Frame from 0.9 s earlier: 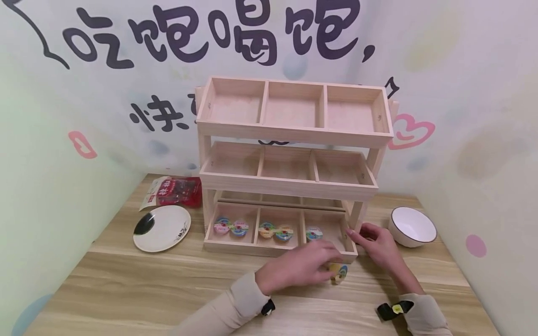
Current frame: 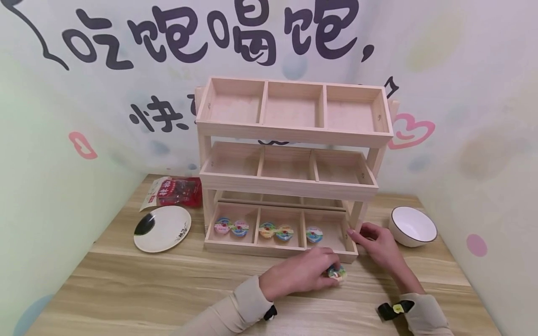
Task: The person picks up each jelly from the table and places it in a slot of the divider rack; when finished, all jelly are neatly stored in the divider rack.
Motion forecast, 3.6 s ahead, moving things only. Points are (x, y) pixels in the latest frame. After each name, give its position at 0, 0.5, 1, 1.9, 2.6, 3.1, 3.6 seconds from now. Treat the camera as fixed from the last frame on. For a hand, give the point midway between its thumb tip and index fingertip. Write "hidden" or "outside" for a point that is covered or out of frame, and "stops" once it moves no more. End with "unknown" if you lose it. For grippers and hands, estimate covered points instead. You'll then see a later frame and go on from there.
small jelly cup with colorful lid: (338, 273) (337, 277) (339, 278) (339, 242) (331, 235) stops
left hand: (337, 277) (342, 282) (345, 282) (347, 241) (336, 236) stops

